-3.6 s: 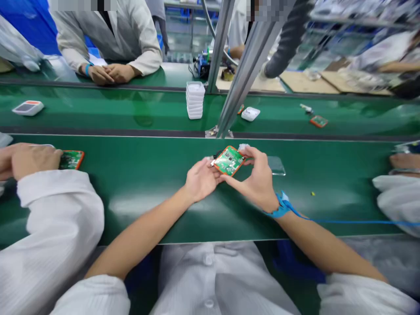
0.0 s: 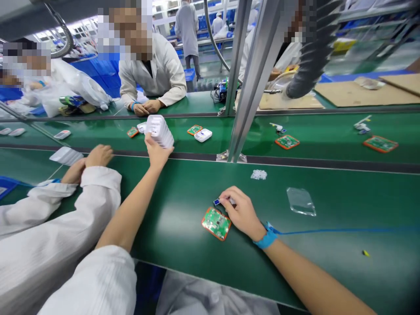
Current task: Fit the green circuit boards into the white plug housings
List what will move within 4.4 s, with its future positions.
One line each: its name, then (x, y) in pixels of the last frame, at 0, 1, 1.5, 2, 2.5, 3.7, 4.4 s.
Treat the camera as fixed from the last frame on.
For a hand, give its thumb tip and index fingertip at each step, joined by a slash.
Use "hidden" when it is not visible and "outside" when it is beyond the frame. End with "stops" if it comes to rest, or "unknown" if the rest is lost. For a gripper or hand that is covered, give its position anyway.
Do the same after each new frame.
green circuit board in orange frame: (217, 223) (249, 226) (244, 228) (242, 214) (240, 206) (253, 201) (253, 201)
white plug housing: (155, 125) (214, 210) (227, 216) (229, 214) (229, 211) (233, 211) (232, 208)
stack of white plug housings: (160, 133) (163, 160) stops
left hand: (174, 151)/(153, 136) (202, 196)/(187, 172) (225, 209)/(231, 196) (227, 231)/(229, 189) (227, 236)/(226, 188) (230, 234)/(226, 189) (225, 221)/(224, 189)
right hand: (221, 197)/(220, 201) (240, 205)/(235, 201) (230, 205)/(230, 210) (226, 216)/(231, 208) (229, 207)/(226, 209) (223, 204)/(227, 210) (232, 207)/(229, 208)

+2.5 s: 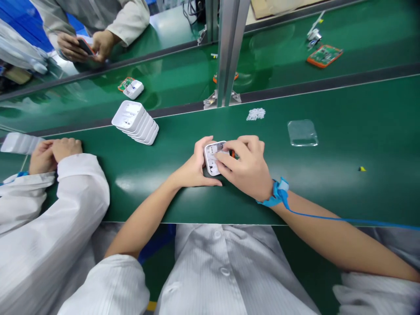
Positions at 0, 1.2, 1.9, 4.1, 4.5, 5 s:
green circuit board in orange frame: (233, 155) (247, 146) (247, 146) hidden hidden hidden
white plug housing: (215, 158) (218, 157) (219, 154) hidden (256, 39) (256, 39)
left hand: (221, 187)/(215, 139) (224, 185)/(215, 140) (218, 174)/(213, 141) (216, 170)/(204, 140) (216, 168)/(218, 156) (201, 131)/(202, 124)

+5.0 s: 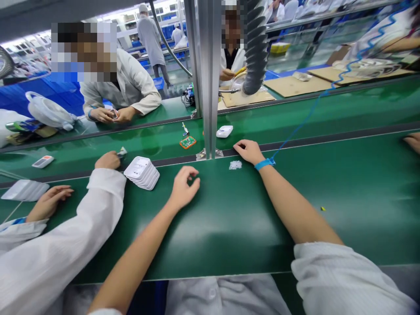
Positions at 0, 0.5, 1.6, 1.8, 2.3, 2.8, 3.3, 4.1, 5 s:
green circuit board in orange frame: (188, 142) (185, 139) (186, 215) (184, 212) (184, 213) (186, 213) (190, 214) (202, 218) (224, 201)
white plug housing: (137, 168) (137, 168) (137, 168) (137, 168) (137, 168) (137, 168) (137, 168) hidden (211, 185)
left hand: (197, 178)/(197, 173) (187, 144)/(175, 138) (194, 193)/(193, 192) (194, 192)/(193, 190) stops
right hand: (235, 146)/(234, 148) (233, 144)/(232, 147) (197, 187)/(195, 183) (195, 188)/(197, 188) (195, 188)/(195, 191) (195, 188)/(196, 193) (194, 188)/(194, 192) (205, 195)/(208, 186) (221, 182)/(218, 180)

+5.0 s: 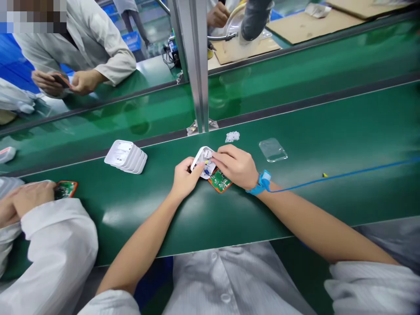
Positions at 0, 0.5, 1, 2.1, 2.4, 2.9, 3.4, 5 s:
green circuit board in orange frame: (220, 180) (221, 184) hidden (244, 165) (244, 165) (232, 159) (221, 153) hidden
white plug housing: (204, 163) (204, 165) (210, 158) (209, 159) (207, 161) (205, 154) (207, 157) hidden
left hand: (205, 162)/(200, 171) (206, 166)/(197, 177) (212, 167)/(207, 173) (212, 170)/(205, 177) (211, 170)/(204, 177) (205, 163)/(201, 164) (205, 170)/(202, 171) (175, 153)/(166, 151)
right hand: (215, 158)/(212, 157) (211, 161)/(208, 163) (213, 162)/(212, 162) (212, 159)/(215, 163) (210, 160)/(210, 166) (211, 157)/(212, 158) (210, 157)/(215, 142) unknown

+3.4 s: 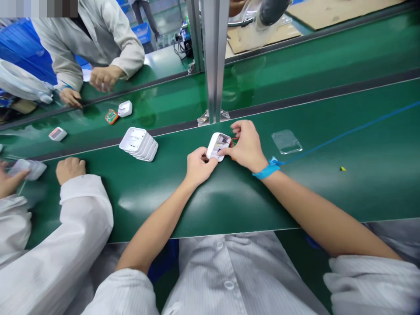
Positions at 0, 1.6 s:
left hand: (216, 159)/(212, 160) (186, 141)/(177, 140)

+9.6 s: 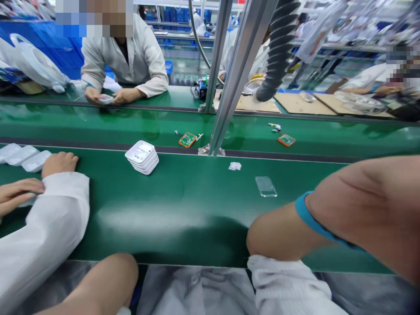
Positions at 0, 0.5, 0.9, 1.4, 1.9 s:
green circuit board in orange frame: (286, 140) (275, 138) (269, 138) (242, 165) (204, 206)

